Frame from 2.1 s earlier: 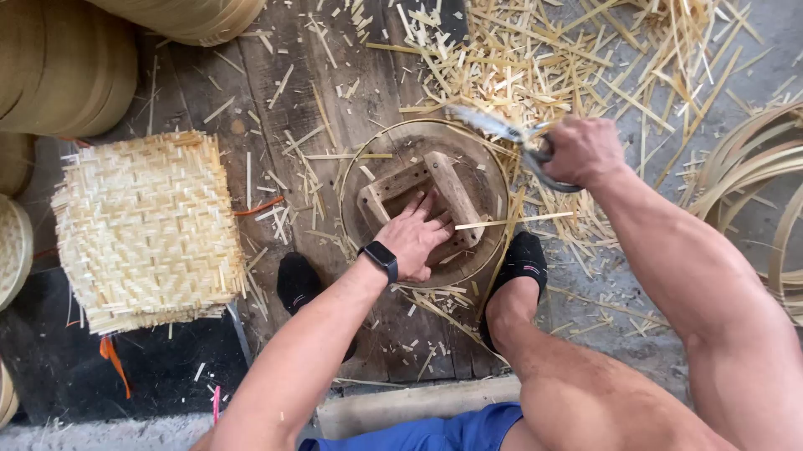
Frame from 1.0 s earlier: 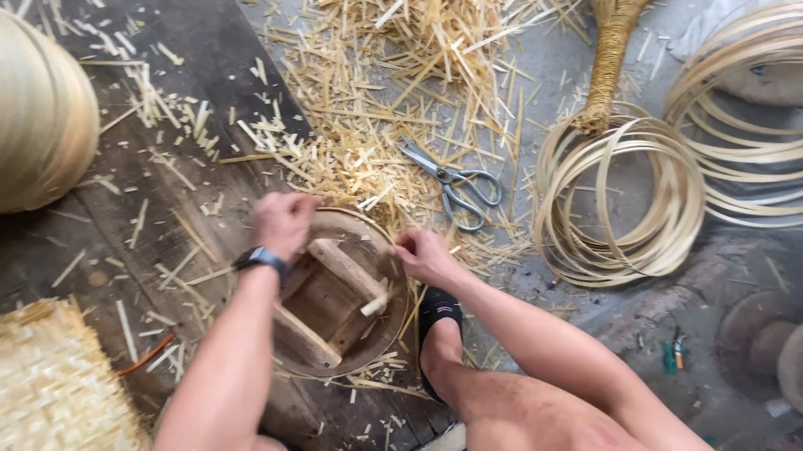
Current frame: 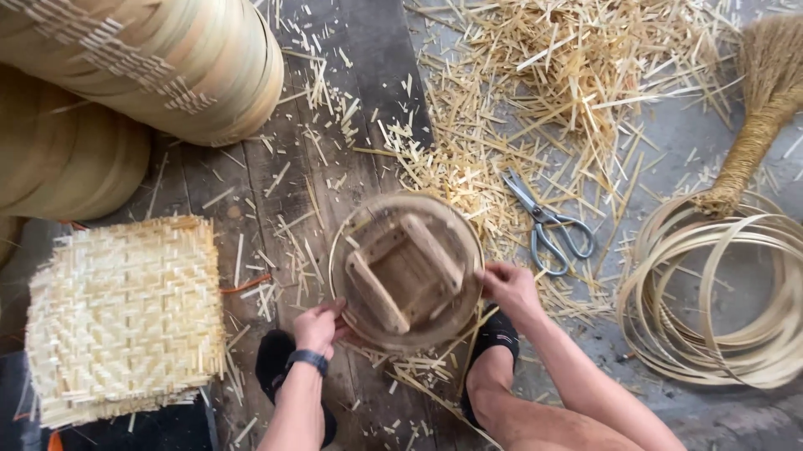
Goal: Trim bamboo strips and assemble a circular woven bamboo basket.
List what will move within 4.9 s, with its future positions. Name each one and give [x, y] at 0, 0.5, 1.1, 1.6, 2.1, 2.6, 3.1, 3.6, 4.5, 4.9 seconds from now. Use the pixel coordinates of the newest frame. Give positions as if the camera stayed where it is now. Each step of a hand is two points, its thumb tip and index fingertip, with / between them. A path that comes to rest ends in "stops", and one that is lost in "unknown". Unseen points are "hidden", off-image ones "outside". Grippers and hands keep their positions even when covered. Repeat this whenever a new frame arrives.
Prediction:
round wooden mold with legs: [406, 272] [408, 257] [424, 244] [535, 278] [626, 278] [422, 264] [359, 244] stops
round woven bamboo basket: [406, 272] [407, 254] [390, 217] [381, 207] [352, 23] hidden hidden hidden hidden hidden
woven bamboo mat: [128, 313] [128, 313] [128, 313] [128, 313] [128, 313] [128, 313] [116, 304] [135, 299] [124, 309] [147, 295]
left hand: [340, 301]/[344, 302] [385, 325]/[379, 323] [368, 286]/[336, 280] [312, 245]/[322, 234] [344, 121]/[356, 121] [353, 256]/[359, 260] [225, 292]/[159, 288] [198, 283]/[196, 285] [172, 286]/[173, 287] [254, 293]/[217, 277]
right hand: [477, 275]/[477, 273] [473, 283]/[479, 285] [391, 279]/[396, 253] [590, 285]/[559, 258] [675, 311]/[649, 270] [520, 239]/[477, 234] [473, 269]/[465, 272] [464, 266]/[457, 273] stops

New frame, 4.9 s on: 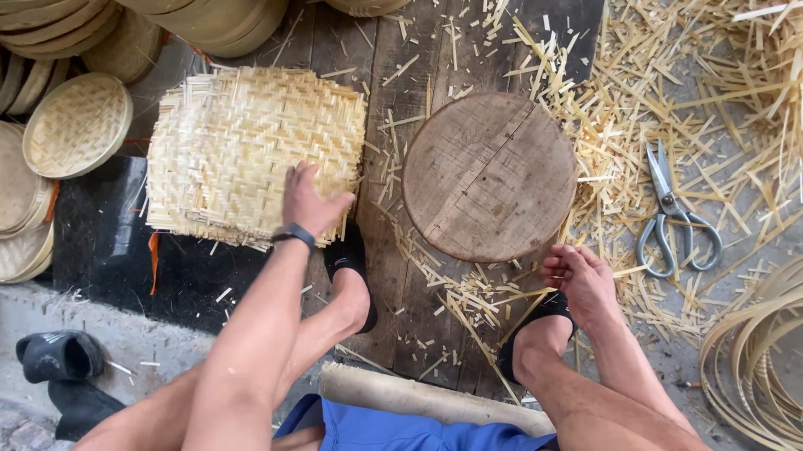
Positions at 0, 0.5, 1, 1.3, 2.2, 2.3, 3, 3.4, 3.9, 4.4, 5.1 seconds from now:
woven bamboo mat: [276, 153] [279, 148] [450, 104] [495, 156] [524, 152] [535, 181] [493, 165] [501, 162] stops
thin bamboo hoop: hidden hidden hidden hidden hidden hidden hidden outside [695, 55] [556, 102] [502, 154]
left hand: [349, 193]/[321, 165] [335, 184]/[336, 185] [439, 227]/[436, 223] [462, 248]/[454, 244] [473, 224]/[470, 223] [500, 253]/[499, 248] [412, 171]/[395, 158] [415, 158]/[375, 129] [450, 46]/[500, 26] [394, 88]/[423, 95] [379, 109]/[387, 134]
right hand: [568, 247]/[554, 250] [565, 253]/[552, 256] [620, 221]/[592, 221] [583, 206]/[582, 210] [484, 231]/[481, 197] [482, 241]/[482, 198] outside outside outside [768, 31]/[699, 69] [657, 124]/[648, 95]

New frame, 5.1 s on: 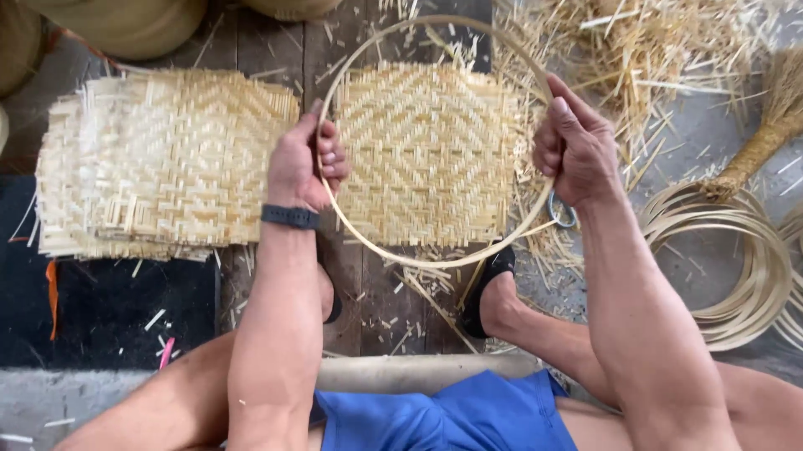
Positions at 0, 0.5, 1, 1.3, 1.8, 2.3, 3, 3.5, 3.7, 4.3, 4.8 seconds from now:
woven bamboo mat: [424, 155] [424, 155] [424, 155] [424, 155] [424, 155] [424, 155] [424, 155] [432, 147] [447, 138] [429, 174] [425, 181]
thin bamboo hoop: [439, 142] [445, 182] [451, 132] [421, 119] [422, 156] [424, 156] [423, 157] [434, 150] [447, 145] [429, 176] [425, 182]
left hand: [311, 105]/[324, 131] [339, 121]/[339, 147] [316, 123]/[353, 136] [290, 127]/[306, 146] [339, 172]/[332, 160] [343, 171]/[340, 162] [344, 171]/[337, 167] [433, 77]/[424, 51] [436, 54]/[433, 54] [424, 80]/[405, 104] [415, 79]/[409, 97]
right hand: [561, 106]/[549, 83] [539, 103]/[529, 135] [566, 113]/[538, 130] [549, 124]/[529, 125] [507, 161]/[508, 140] [504, 162]/[508, 156] [503, 167]/[505, 165] [398, 229]/[415, 170] [397, 229]/[405, 179] [447, 80]/[448, 94] [488, 106]/[487, 138]

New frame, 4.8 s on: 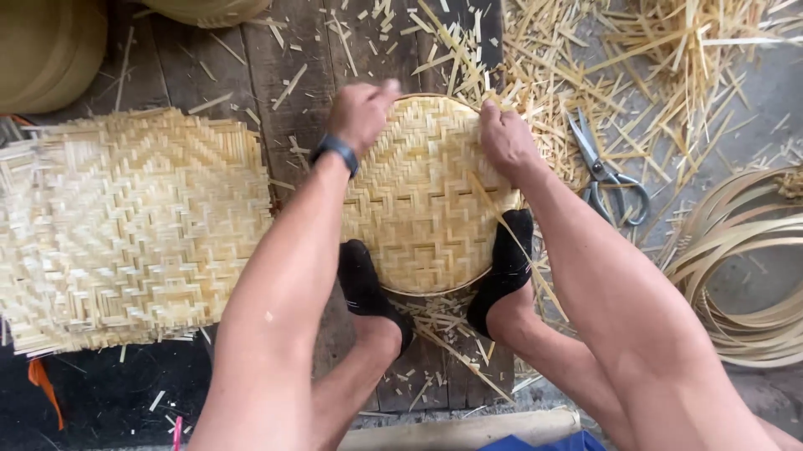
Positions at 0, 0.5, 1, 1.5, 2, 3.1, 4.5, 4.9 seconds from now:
metal scissors: [602, 173] [602, 173] [602, 173] [602, 173] [602, 173] [531, 183] [543, 155] [544, 150]
round wooden mold with legs: hidden hidden hidden hidden [445, 204] [422, 188] [433, 186] [433, 190]
woven bamboo mat: [424, 194] [423, 201] [420, 156] [406, 188] [443, 203] [420, 187] [431, 186] [432, 189]
thin bamboo hoop: [424, 194] [423, 201] [420, 159] [406, 189] [443, 203] [420, 187] [431, 186] [431, 189]
left hand: [393, 81]/[392, 99] [339, 133]/[333, 174] [304, 168]/[306, 184] [301, 187]/[313, 192] [317, 165]/[353, 171] [495, 176]/[425, 152] [479, 245]/[465, 174] [466, 262]/[469, 188]
right hand: [491, 97]/[495, 130] [486, 102]/[480, 140] [719, 107]/[739, 135] [513, 159]/[490, 175] [554, 188]/[526, 182] [530, 207]/[555, 200] [563, 172]/[576, 164] [561, 168]/[575, 166]

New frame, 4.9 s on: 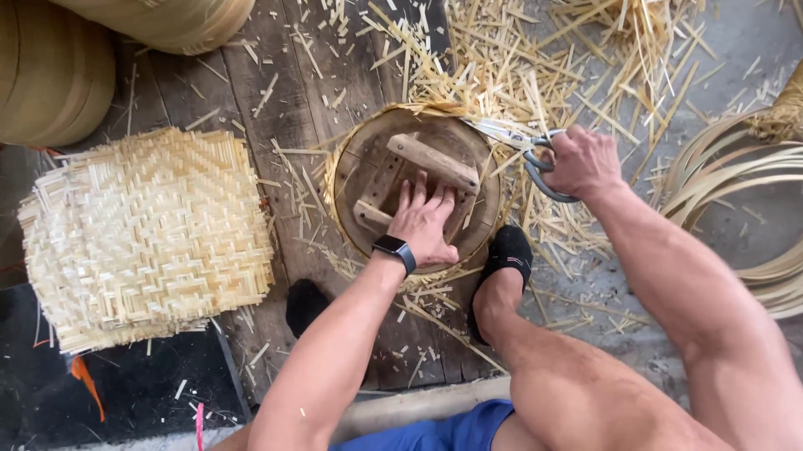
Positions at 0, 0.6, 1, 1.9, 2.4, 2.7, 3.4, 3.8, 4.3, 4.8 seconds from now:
metal scissors: [524, 142] [504, 141] [521, 150] [505, 147] [505, 164] [504, 170] [498, 156] [501, 150] [482, 146] [483, 141]
round wooden mold with legs: [417, 188] [414, 195] [416, 195] [407, 196] [411, 199] [411, 202] [409, 200] [409, 203] stops
woven bamboo mat: [417, 188] [414, 195] [416, 195] [406, 196] [411, 199] [411, 202] [409, 200] [410, 203] stops
thin bamboo hoop: [417, 188] [414, 195] [416, 195] [406, 196] [411, 199] [411, 202] [409, 200] [410, 203] stops
left hand: [452, 254]/[451, 183] [474, 187]/[403, 152] [466, 220]/[428, 149] [470, 181]/[401, 168] [471, 211]/[412, 172] [474, 212]/[413, 173] [472, 214]/[412, 174] [464, 233]/[419, 176] [451, 255]/[429, 186] [427, 269]/[433, 200]
right hand: [545, 157]/[562, 154] [513, 167]/[545, 141] [528, 169]/[557, 151] [512, 163]/[545, 141] [510, 195]/[543, 166] [506, 200]/[546, 172] [509, 179]/[536, 159] [513, 175]/[541, 151] [517, 155]/[526, 137] [514, 163]/[523, 142]

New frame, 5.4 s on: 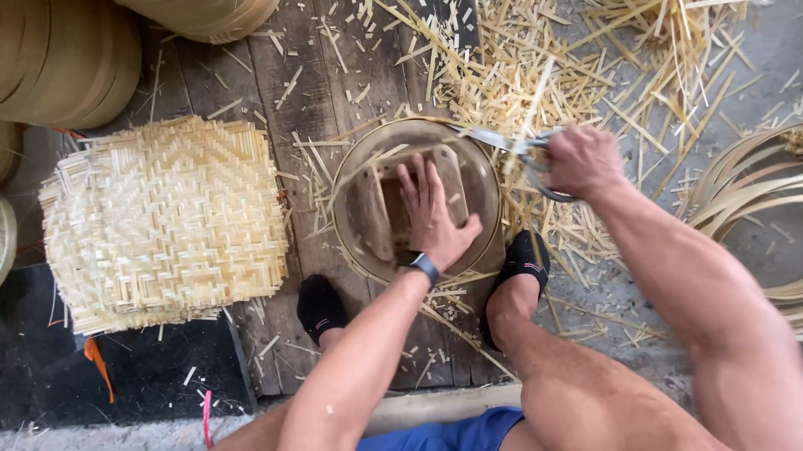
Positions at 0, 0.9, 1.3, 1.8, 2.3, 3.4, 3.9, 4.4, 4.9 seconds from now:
metal scissors: [521, 147] [612, 137] stops
round wooden mold with legs: [415, 200] [419, 201] [422, 208] [430, 202] [432, 168] [417, 137] [442, 192] [433, 202] [581, 248]
woven bamboo mat: [415, 200] [419, 201] [422, 208] [430, 202] [432, 168] [417, 137] [444, 194] [413, 200] outside
thin bamboo hoop: [415, 200] [419, 201] [422, 208] [430, 202] [432, 168] [417, 137] [444, 194] [428, 201] outside
left hand: [472, 214]/[420, 156] [449, 114]/[444, 100] [470, 135]/[458, 134] [371, 160]/[364, 160] [363, 174]/[349, 170] [368, 178]/[365, 175] [358, 156]/[363, 171] [373, 179]/[379, 175] [359, 77]/[367, 86]
right hand: [537, 157]/[564, 158] [569, 180]/[591, 156] [499, 199]/[502, 200] [503, 226]/[510, 221] [505, 204]/[517, 191] [529, 159]/[542, 133] [391, 174]/[394, 181] [452, 170]/[447, 177] [655, 257]/[618, 252]

